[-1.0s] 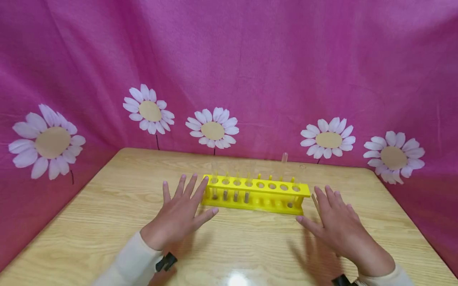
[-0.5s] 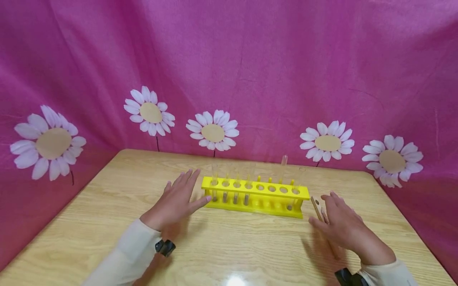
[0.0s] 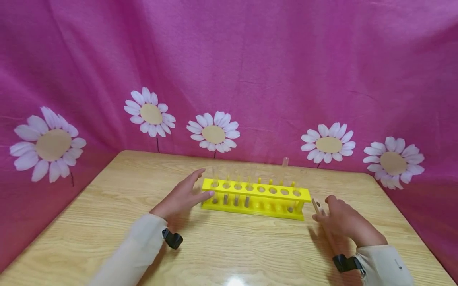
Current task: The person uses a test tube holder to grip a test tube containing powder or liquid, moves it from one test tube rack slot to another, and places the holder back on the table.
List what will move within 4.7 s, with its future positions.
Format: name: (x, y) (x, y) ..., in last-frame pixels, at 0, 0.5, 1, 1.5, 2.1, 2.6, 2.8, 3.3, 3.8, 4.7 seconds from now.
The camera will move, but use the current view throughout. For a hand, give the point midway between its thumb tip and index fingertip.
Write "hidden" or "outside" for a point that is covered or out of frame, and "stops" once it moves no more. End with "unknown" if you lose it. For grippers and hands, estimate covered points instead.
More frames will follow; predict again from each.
wooden test tube holder: (323, 221) (322, 220) (323, 219) (323, 218) (323, 217) (324, 218) (323, 216) (325, 208) (331, 198) (335, 172)
left hand: (214, 179) (222, 178) stops
right hand: (318, 207) (319, 211) (321, 215) (323, 216) (323, 218) (324, 219) (324, 219) (326, 213) (328, 205) (335, 176)

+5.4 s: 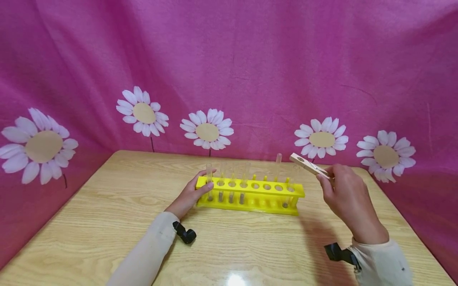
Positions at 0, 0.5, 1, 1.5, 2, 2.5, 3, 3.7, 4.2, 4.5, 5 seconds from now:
wooden test tube holder: (316, 169) (313, 174) (311, 177) (309, 180) (307, 183) (305, 187) (304, 188) (308, 182) (312, 177) (312, 174) (309, 169)
glass test tube with powder: (291, 185) (291, 185) (291, 185) (291, 185) (291, 185) (291, 185) (291, 185) (293, 180) (297, 170) (297, 167) (294, 164)
right hand: (321, 176) (317, 181) (315, 184) (310, 182) (308, 188) (307, 192) (307, 194) (311, 190) (314, 183) (316, 180) (314, 176)

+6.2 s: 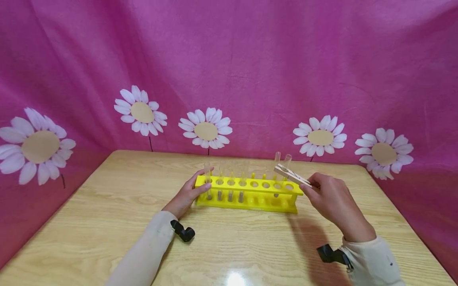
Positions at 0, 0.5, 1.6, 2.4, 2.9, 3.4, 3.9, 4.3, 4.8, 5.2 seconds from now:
wooden test tube holder: (296, 178) (293, 182) (294, 182) (296, 173) (303, 171) (307, 172) (312, 176) (315, 184) (318, 194) (317, 201)
right hand: (302, 185) (300, 189) (301, 189) (303, 181) (307, 178) (311, 178) (314, 180) (317, 190) (318, 197) (317, 202)

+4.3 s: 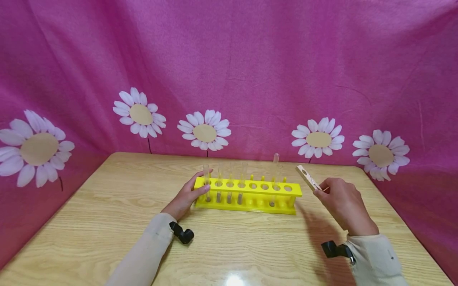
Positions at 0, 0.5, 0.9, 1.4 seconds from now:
wooden test tube holder: (313, 185) (316, 195) (315, 202) (313, 215)
right hand: (316, 191) (316, 198) (315, 203) (316, 212)

